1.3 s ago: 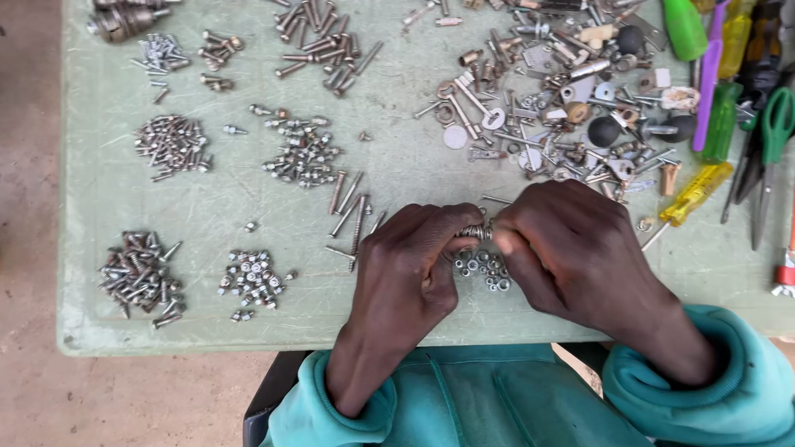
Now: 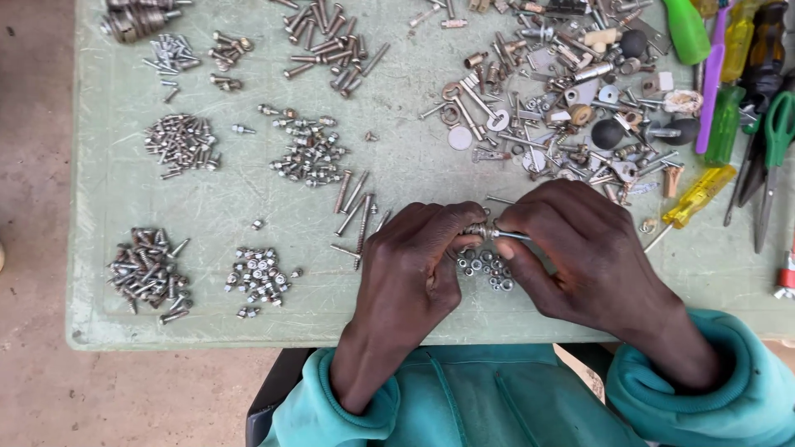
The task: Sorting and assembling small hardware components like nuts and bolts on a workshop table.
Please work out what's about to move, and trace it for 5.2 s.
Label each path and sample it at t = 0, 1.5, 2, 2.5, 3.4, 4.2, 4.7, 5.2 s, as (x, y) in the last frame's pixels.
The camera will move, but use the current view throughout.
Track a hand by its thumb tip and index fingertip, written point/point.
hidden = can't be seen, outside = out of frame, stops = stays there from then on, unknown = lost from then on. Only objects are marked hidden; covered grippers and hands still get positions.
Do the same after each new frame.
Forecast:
long bolt stacked with washers: (493, 232) (500, 223) (488, 233) (494, 237) (506, 246) (489, 240) (239, 10) outside
left hand: (436, 262)/(481, 216) (490, 234)/(488, 215) (497, 242)/(495, 227) (484, 243)/(482, 248) (503, 229)/(498, 274) (486, 213)/(474, 265) (317, 267)/(354, 174) (406, 282)/(432, 240)
right hand: (501, 241)/(508, 231) (516, 233)/(524, 215) (517, 235)/(516, 215) (502, 237)/(524, 244) (539, 250)/(516, 251) (517, 247)/(512, 240) outside/(299, 42) outside

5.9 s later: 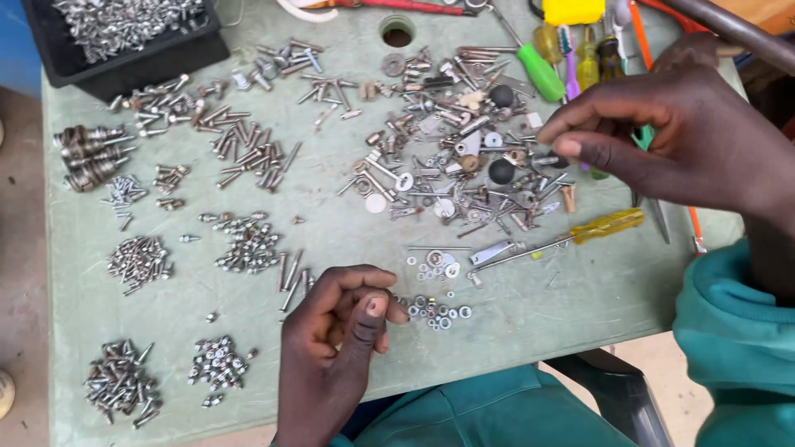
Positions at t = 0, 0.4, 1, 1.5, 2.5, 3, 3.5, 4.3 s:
long thin silver bolt: (439, 247) (459, 238) (377, 238) (380, 247) (383, 248) (381, 248) (382, 246) (390, 248)
left hand: (379, 294)/(391, 283) (402, 266)/(435, 240) (379, 254)/(376, 252) (369, 251)/(371, 251) (371, 253)/(372, 254) (370, 251)/(370, 253) (370, 249)/(372, 247) (378, 255)/(378, 255)
right hand: (565, 154)/(544, 135) (544, 173)/(524, 155) (463, 249)/(454, 235) (420, 257)/(427, 253) (381, 243)/(391, 247) (422, 240)/(413, 235) (460, 244)/(425, 245) (441, 246)/(438, 226)

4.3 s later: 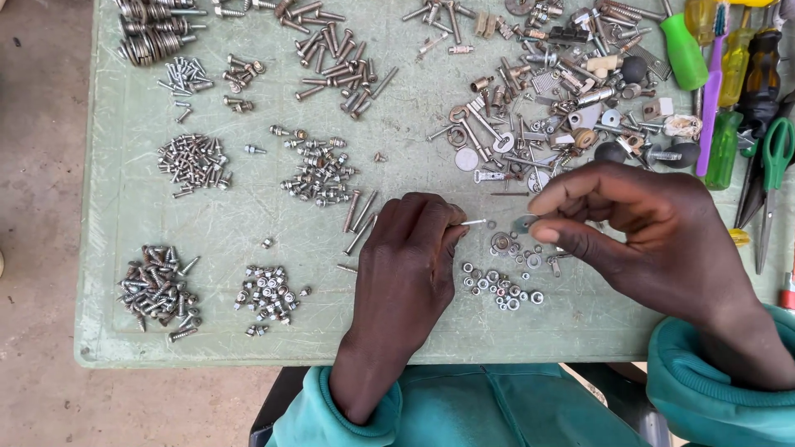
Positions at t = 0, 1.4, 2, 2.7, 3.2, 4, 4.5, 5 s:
long thin silver bolt: (471, 222) (470, 228) (468, 225) (464, 223) (474, 242) (470, 228) (462, 226) (469, 232)
large flat metal washer: (524, 225) hidden hidden (451, 226) hidden hidden hidden hidden
left hand: (459, 227)/(458, 227) (464, 230)/(473, 226) (450, 236)/(470, 219) (434, 237)/(456, 189) (461, 237)/(480, 232) (447, 240)/(474, 221) (453, 232)/(467, 230) (464, 235)/(469, 230)
right hand: (539, 232)/(538, 209) (508, 262)/(499, 230) (516, 249)/(517, 216) (492, 226)/(484, 214) (501, 244)/(487, 222) (515, 253)/(511, 241) (505, 254)/(503, 242) (541, 230)/(533, 220)

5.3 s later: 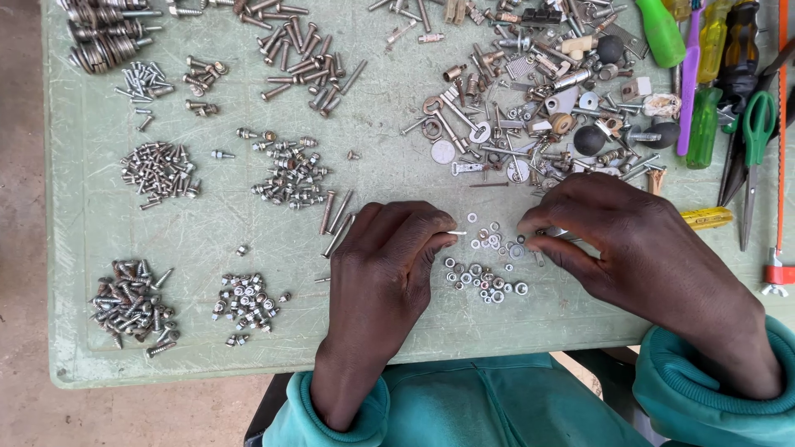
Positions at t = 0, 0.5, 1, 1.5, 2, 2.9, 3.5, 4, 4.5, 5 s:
long thin silver bolt: (455, 232) (454, 230) (454, 231) (446, 234) (445, 233) (446, 234) (448, 233) (448, 233) (439, 228) (440, 230)
left hand: (445, 232)/(451, 226) (445, 233)/(450, 225) (435, 235)/(442, 228) (442, 237)/(445, 221) (441, 236)/(449, 233) (436, 237)/(448, 229) (436, 239)/(449, 227) (431, 240)/(450, 233) (436, 237)/(446, 211) (432, 234)/(443, 226)
right hand: (530, 247)/(526, 231) (528, 268)/(525, 255) (477, 222)/(460, 207) (462, 233)/(443, 227) (496, 254)/(489, 239) (499, 230)/(501, 225) (486, 242)/(492, 234) (468, 232)/(455, 223) (459, 231)/(452, 219) (476, 224)/(468, 210)

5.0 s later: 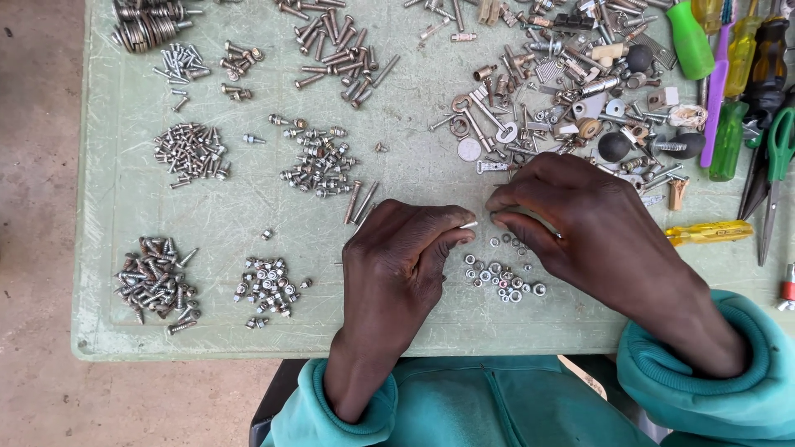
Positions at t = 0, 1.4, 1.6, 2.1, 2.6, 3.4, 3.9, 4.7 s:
long thin silver bolt: (467, 225) (474, 231) (473, 226) (480, 232) stops
right hand: (500, 222)/(492, 208) (487, 233)/(477, 230) (519, 226)/(508, 210) (525, 229)/(523, 227) (506, 225)/(492, 223) (512, 230)/(503, 223) (512, 241)/(510, 233) (529, 223)/(520, 216)

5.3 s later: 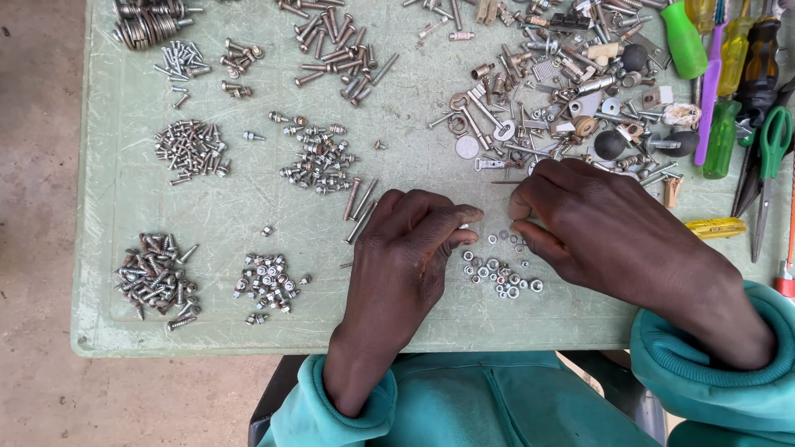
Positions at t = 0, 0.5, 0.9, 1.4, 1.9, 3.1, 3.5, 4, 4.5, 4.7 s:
left hand: (461, 233)/(482, 210) (451, 239)/(482, 220) (460, 235)/(476, 202) (478, 233)/(480, 220) (457, 238)/(474, 232) (466, 226)/(475, 209) (460, 233)/(478, 229) (468, 234)/(474, 211) (464, 232)/(476, 218) (482, 235)/(481, 213)
right hand: (517, 232)/(535, 221) (504, 227)/(494, 216) (534, 210)/(519, 198) (495, 246)/(485, 239) (519, 239)/(523, 242) (517, 244)/(517, 236) (509, 217)/(511, 228) (524, 205)/(516, 187) (481, 242)/(473, 224) (501, 232)/(489, 220)

